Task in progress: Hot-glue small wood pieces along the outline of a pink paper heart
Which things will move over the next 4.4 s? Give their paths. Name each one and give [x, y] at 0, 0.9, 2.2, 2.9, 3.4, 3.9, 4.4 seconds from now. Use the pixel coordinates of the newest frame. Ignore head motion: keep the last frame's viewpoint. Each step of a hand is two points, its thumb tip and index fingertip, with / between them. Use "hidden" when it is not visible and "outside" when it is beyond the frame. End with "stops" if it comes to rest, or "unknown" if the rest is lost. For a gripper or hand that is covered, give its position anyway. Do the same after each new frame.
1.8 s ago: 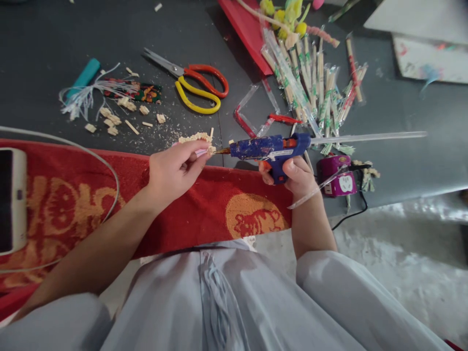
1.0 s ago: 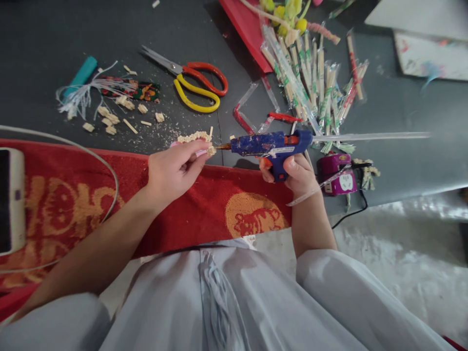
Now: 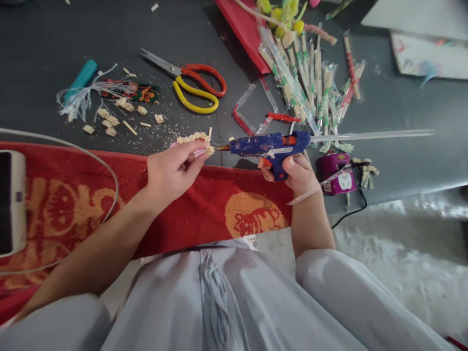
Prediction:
blue hot glue gun: [271, 147] [257, 140] [260, 132] stops
left hand: [203, 154]/[206, 147] [199, 155]/[194, 151] [200, 156]/[196, 153] [199, 157]/[196, 152] [200, 156]/[197, 153] [201, 157]/[197, 148] [200, 154]/[197, 152]
right hand: [286, 158]/[262, 168] [269, 154]/[266, 131] [212, 134]/[209, 141] [213, 135]/[208, 142] stops

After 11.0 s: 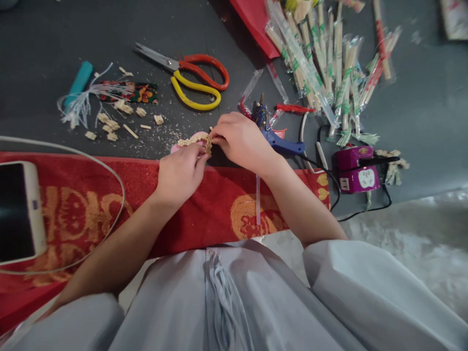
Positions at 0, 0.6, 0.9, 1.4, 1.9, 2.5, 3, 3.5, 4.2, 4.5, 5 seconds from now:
pink paper heart with glued wood pieces: [200, 142] [199, 142] [200, 142] [199, 142] [200, 142] [198, 139] [193, 145] [192, 147] [200, 154] stops
left hand: [201, 157]/[201, 153] [202, 156]/[202, 154] [202, 156]/[203, 156] [202, 156]/[203, 156] [204, 155]/[204, 153] [202, 148]/[199, 149] [197, 144]/[191, 134] [200, 143]/[193, 140] [202, 145]/[195, 150] [198, 148]/[194, 153] [200, 141]/[193, 150]
right hand: [216, 136]/[212, 144] [216, 136]/[212, 144] [216, 136]/[212, 145] [216, 136]/[212, 145] [218, 135]/[211, 142] [205, 136]/[212, 151] [205, 134]/[206, 137] [203, 142]/[201, 130] [201, 146]/[199, 140] [200, 149]/[197, 144] [200, 146]/[201, 142]

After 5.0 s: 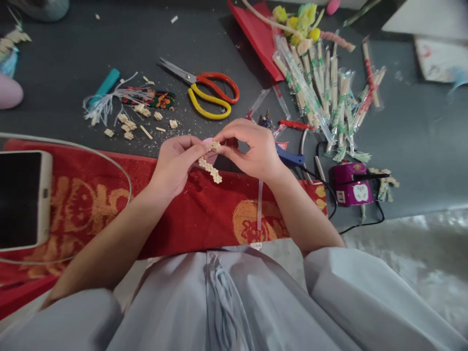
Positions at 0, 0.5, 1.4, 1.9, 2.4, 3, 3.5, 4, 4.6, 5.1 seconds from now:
left hand: [213, 144]/[205, 152] [204, 144]/[197, 134] [190, 150]/[202, 134] [165, 139]/[181, 139] [167, 143]/[178, 148] [166, 147]/[170, 152] stops
right hand: [213, 149]/[212, 146] [211, 145]/[222, 141] [217, 161]/[213, 149] [216, 165]/[213, 148] stops

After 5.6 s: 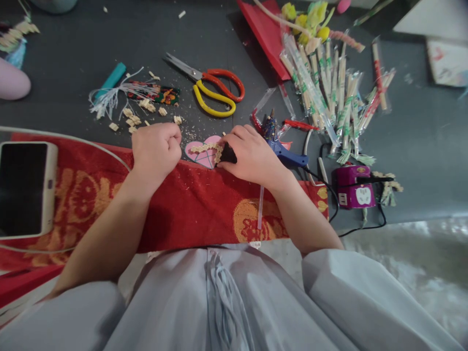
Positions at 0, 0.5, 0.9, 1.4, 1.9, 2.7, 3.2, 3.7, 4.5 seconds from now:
left hand: [173, 143]/[175, 148] [171, 140]/[177, 148] [170, 139]/[177, 147] [172, 141]/[178, 148] [192, 151]/[191, 149] [193, 149]/[188, 148] [195, 152]/[194, 154] stops
right hand: [221, 164]/[220, 149] [222, 165]/[227, 154] [225, 166]/[233, 164] [224, 167]/[232, 157] [218, 166]/[225, 144] [218, 162]/[226, 146] [226, 156]/[226, 138] stops

